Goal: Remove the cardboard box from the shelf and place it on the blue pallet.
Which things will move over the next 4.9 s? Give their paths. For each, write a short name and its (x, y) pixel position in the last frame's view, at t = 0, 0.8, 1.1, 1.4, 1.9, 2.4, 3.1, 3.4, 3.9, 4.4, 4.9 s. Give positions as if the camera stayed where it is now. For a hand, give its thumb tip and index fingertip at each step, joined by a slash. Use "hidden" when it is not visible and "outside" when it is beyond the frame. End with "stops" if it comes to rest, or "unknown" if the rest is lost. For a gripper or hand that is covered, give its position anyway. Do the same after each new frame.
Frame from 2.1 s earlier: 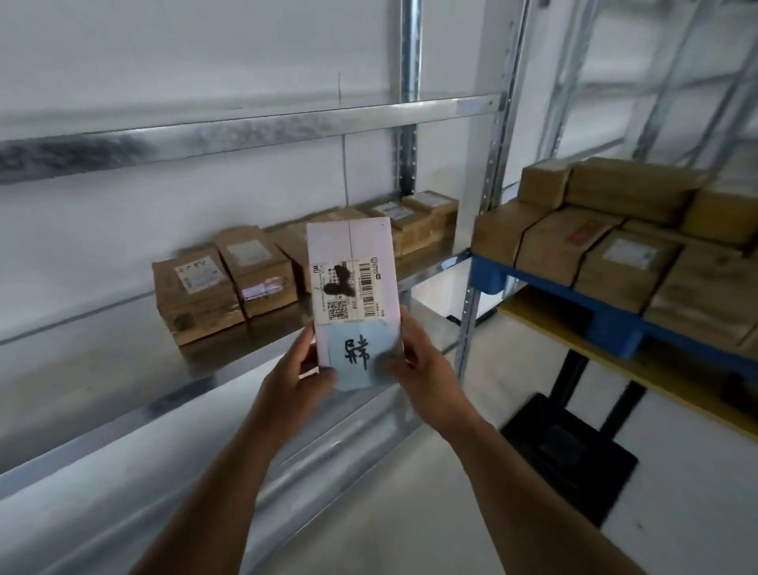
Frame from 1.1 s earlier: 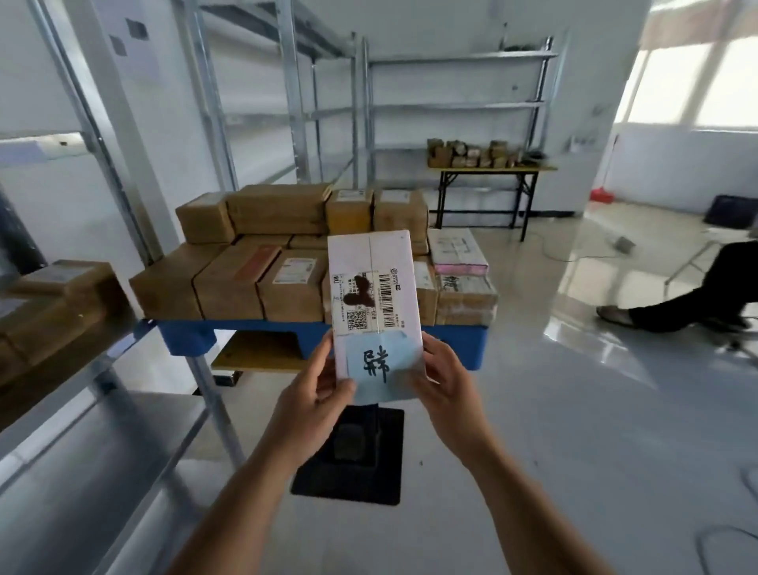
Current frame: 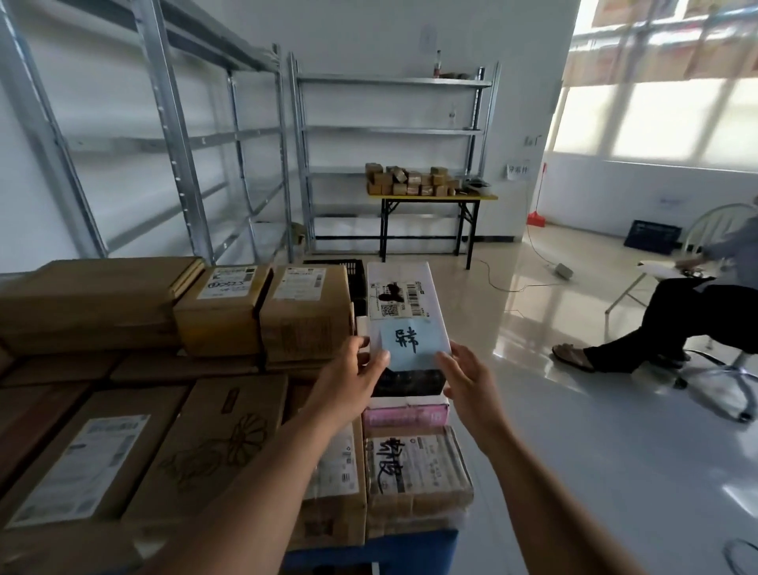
white and black box with blue note: (403, 326) (386, 328) (385, 325) (388, 334) stops
left hand: (388, 348)/(372, 335) (343, 313)/(329, 292) (341, 309)/(330, 294) (338, 312)/(322, 289) (290, 386)/(262, 365) outside unknown
right hand: (436, 356)/(431, 347) (414, 334)/(411, 328) (409, 330)/(404, 328) (413, 318)/(421, 308) (325, 374)/(326, 367) (161, 539)/(160, 534) unknown

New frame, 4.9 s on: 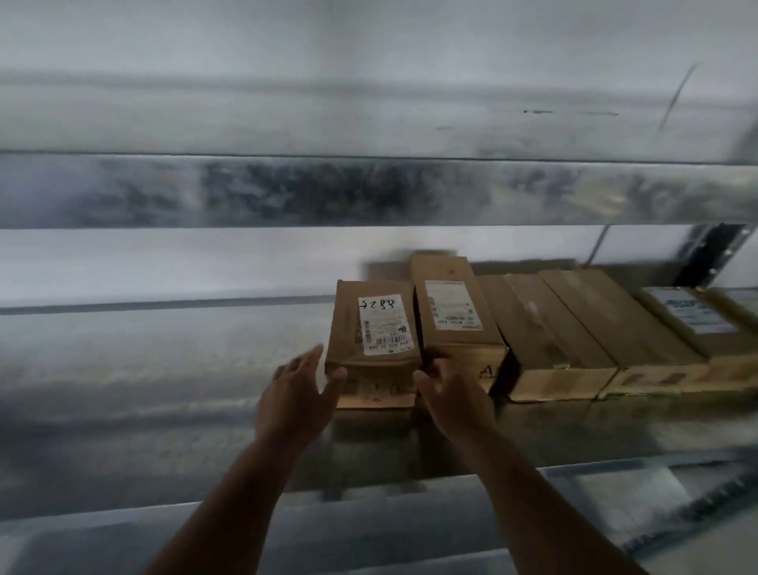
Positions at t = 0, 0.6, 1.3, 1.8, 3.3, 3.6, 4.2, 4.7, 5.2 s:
cardboard box with label marked 8825: (373, 341) (372, 336) (365, 333) (528, 371) outside outside outside outside outside
left hand: (342, 366)/(318, 339) (336, 355)/(330, 329) (321, 401)/(323, 350) (472, 433)/(479, 375) outside outside outside outside outside
right hand: (414, 370)/(417, 376) (405, 358)/(408, 355) (423, 384)/(415, 360) (598, 447)/(593, 424) outside outside outside outside outside

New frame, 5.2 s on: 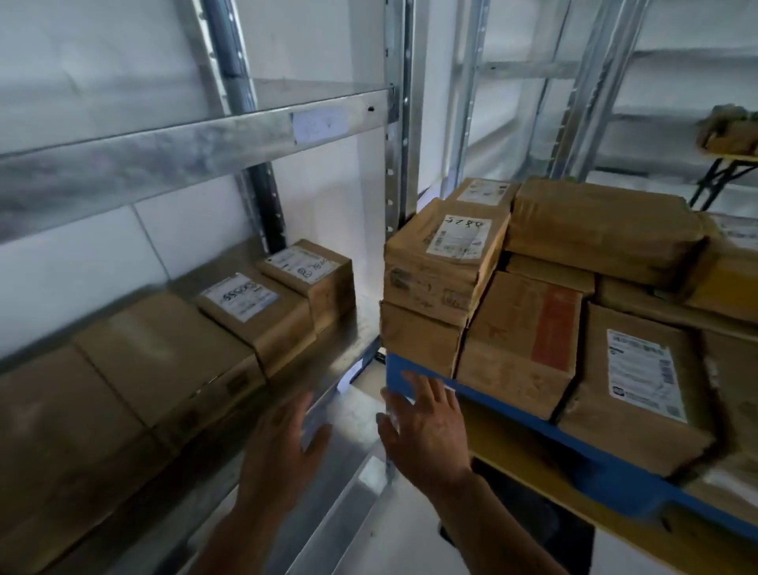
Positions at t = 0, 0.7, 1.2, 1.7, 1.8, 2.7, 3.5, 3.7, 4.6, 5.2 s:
narrow cardboard box with white label and black lettering: outside outside outside outside outside outside (506, 421) (561, 337) (544, 264) (531, 275)
left hand: (330, 424)/(315, 389) outside outside outside outside outside outside/(477, 548) (514, 450)/(487, 386) (514, 251)/(498, 244) (498, 292)/(496, 241)
right hand: (377, 427)/(385, 403) (54, 539)/(101, 468) outside outside outside outside (570, 568)/(600, 466) (619, 474)/(658, 394) (549, 311)/(607, 264) (541, 316)/(577, 280)

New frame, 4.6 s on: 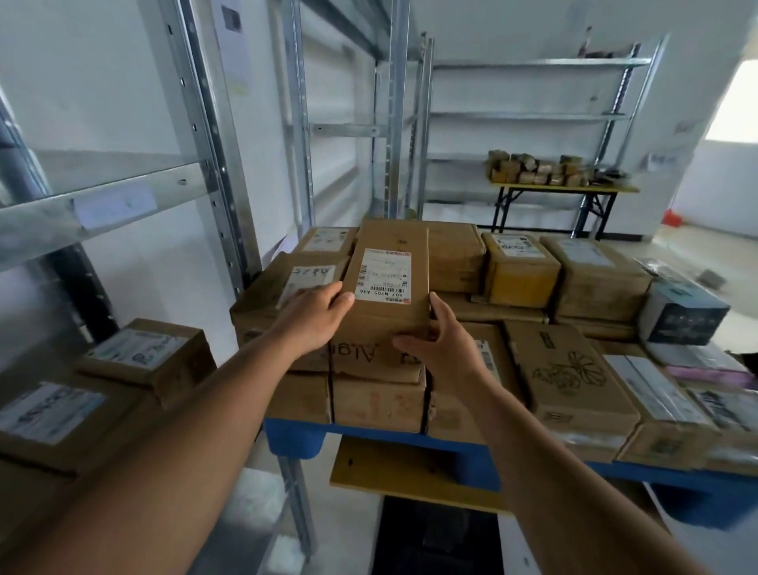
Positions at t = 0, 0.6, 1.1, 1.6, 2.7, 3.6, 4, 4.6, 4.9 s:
left hand: (353, 292)/(342, 287) (349, 330)/(340, 284) (348, 331)/(338, 284) (349, 409)/(328, 368) outside outside outside outside outside
right hand: (391, 338)/(426, 288) (389, 342)/(410, 304) (391, 350)/(411, 307) (411, 402)/(411, 381) outside outside outside outside outside

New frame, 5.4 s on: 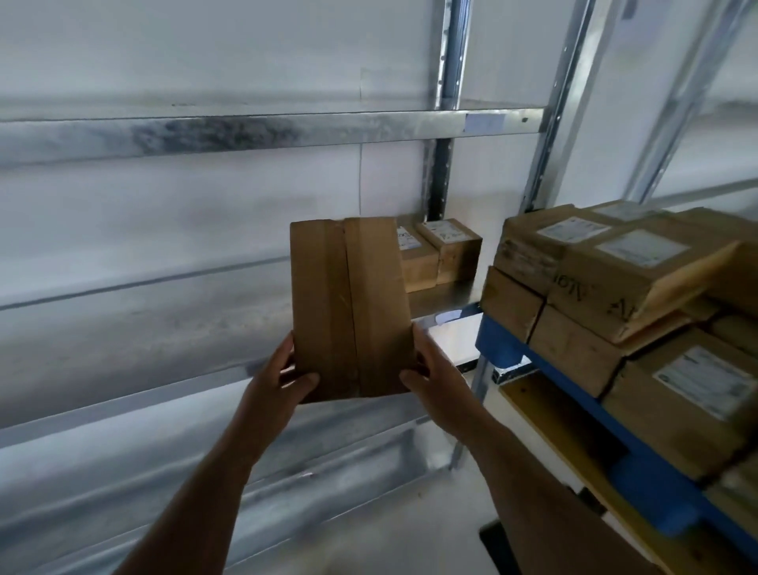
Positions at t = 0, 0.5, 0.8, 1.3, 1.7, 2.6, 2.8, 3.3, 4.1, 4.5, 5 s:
plain taped cardboard box: (352, 308) (506, 307) (656, 293) outside (757, 348) (729, 338) (736, 343) (736, 340) (743, 346) stops
left hand: (316, 370)/(300, 323) (446, 368)/(434, 312) (560, 351)/(558, 291) (697, 344)/(679, 304) (685, 327)/(670, 305) (660, 338)/(656, 298) (662, 342)/(661, 305) (668, 339)/(658, 305) outside outside outside
right hand: (402, 372)/(405, 324) (555, 405)/(588, 342) (676, 427)/outside outside outside outside outside outside outside outside outside

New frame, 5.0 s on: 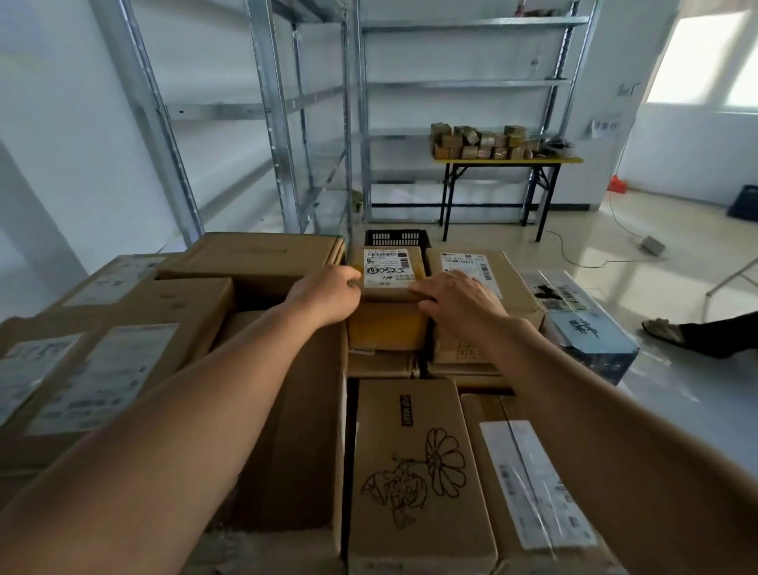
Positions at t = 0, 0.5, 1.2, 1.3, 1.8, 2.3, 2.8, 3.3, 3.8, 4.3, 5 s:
plain taped cardboard box: (290, 433) (290, 433) (265, 411) (266, 406) (289, 394) stops
left hand: (354, 283)/(359, 269) (295, 319)/(289, 269) (180, 506)/(193, 429) (186, 492)/(199, 423) (158, 386)/(171, 334) (152, 248)/(159, 239) (182, 246)/(180, 252) (154, 265)/(148, 248) (167, 261)/(172, 261) (178, 263)/(174, 243) (5, 461)/outside
right hand: (419, 295)/(408, 275) (376, 347)/(392, 283) (285, 506)/(311, 398) (288, 496)/(313, 392) (303, 351)/(324, 297) (275, 280)/(285, 231) (298, 282)/(294, 252) (277, 271)/(292, 243) (281, 288)/(281, 251) (275, 281)/(281, 242) (140, 389)/(141, 338)

